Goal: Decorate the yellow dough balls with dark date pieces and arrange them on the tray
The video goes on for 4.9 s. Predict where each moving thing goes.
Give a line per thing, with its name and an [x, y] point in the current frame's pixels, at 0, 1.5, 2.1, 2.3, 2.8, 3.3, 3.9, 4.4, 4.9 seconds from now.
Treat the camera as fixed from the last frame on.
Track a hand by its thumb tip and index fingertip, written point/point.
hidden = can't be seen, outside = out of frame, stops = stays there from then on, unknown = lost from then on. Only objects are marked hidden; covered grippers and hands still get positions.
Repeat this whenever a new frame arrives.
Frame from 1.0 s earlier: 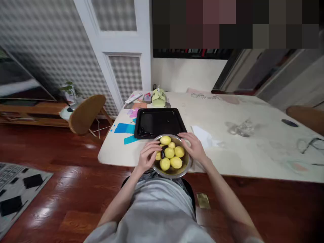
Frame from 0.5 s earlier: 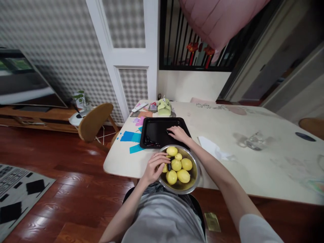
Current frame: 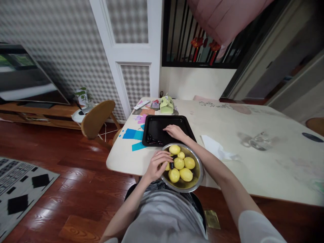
left hand: [168, 162]/[174, 163] [150, 143]/[151, 139] [147, 140]/[150, 139] [147, 140]/[150, 139] [178, 170]/[181, 170] [177, 172]/[180, 172] [148, 134]/[154, 132] [150, 134]/[154, 134] [188, 167]/[193, 162]
right hand: [167, 131]/[163, 131] [198, 169]/[192, 160] [197, 170]/[190, 161] stops

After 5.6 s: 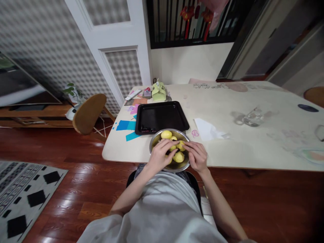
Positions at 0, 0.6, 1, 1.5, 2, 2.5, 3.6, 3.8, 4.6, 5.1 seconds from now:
left hand: [177, 149]/[180, 143] [141, 129]/[146, 125] [142, 128]/[145, 126] [167, 140]/[169, 140] [166, 142]/[169, 141] [147, 129]/[149, 126] [166, 148]/[171, 148] [164, 146]/[169, 146] [156, 140]/[160, 142] [145, 129]/[148, 128]

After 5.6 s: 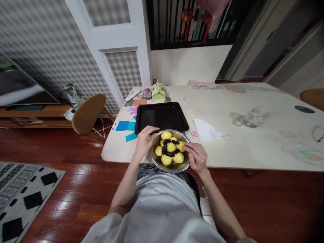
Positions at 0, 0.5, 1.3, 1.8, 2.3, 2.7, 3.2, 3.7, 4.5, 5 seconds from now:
dark date piece: hidden hidden hidden [152, 128] [162, 136] [171, 140] stops
left hand: [156, 133]/[160, 130] [179, 148]/[182, 142] [149, 130]/[152, 127] [150, 130]/[155, 129] [161, 138]/[166, 135] [171, 142]/[175, 139] [154, 133]/[159, 132] [150, 136]/[156, 129] [151, 131]/[155, 130] [157, 138]/[160, 135]

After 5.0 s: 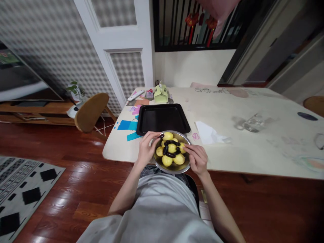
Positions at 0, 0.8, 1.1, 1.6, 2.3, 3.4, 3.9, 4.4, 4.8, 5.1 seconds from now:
dark date piece: [161, 136] [173, 153] [172, 152] [172, 152] [172, 152] [172, 152] hidden hidden hidden hidden
left hand: [159, 138]/[162, 136] [169, 153]/[176, 150] [164, 147]/[170, 145] [150, 136]/[152, 132] [148, 135]/[151, 132] [174, 146]/[175, 146] [173, 149]/[176, 148] [166, 143]/[169, 141] [160, 132]/[165, 130] [160, 135]/[167, 134]

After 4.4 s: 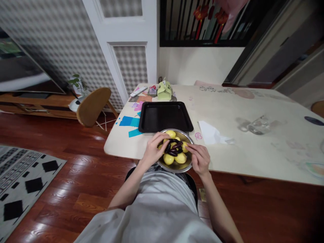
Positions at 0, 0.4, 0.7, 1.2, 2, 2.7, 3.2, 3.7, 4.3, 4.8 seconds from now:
left hand: [168, 141]/[171, 139] [162, 130]/[167, 128] [162, 133]/[169, 132] [179, 152]/[181, 138] [182, 159]/[186, 149] [180, 160]/[184, 151] [179, 161]/[184, 152] [177, 153]/[182, 150] [178, 153]/[182, 147] [174, 148]/[179, 144]

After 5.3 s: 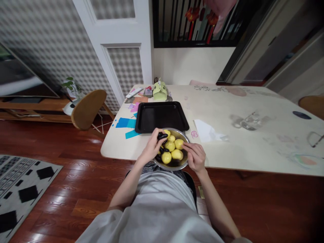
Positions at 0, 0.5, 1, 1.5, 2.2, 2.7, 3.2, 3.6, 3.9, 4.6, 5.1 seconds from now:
handful of dark dates: [162, 136] [145, 122] [147, 125] [148, 127] hidden hidden hidden hidden hidden hidden hidden
dark date piece: hidden [162, 150] [162, 150] [162, 150] [155, 139] [145, 127] hidden hidden hidden hidden hidden
dark date piece: hidden [164, 142] [164, 142] [164, 142] [164, 142] [164, 142] [164, 142] [164, 142] [164, 142] [142, 131] [139, 128]
left hand: [164, 137]/[164, 134] [146, 123]/[147, 122] [148, 127]/[149, 122] [150, 127]/[152, 123] [158, 140]/[159, 140] [146, 126]/[148, 125] [154, 122]/[158, 121] [145, 125]/[150, 124] [161, 140]/[159, 139] [148, 132]/[147, 132] [142, 129]/[141, 126]

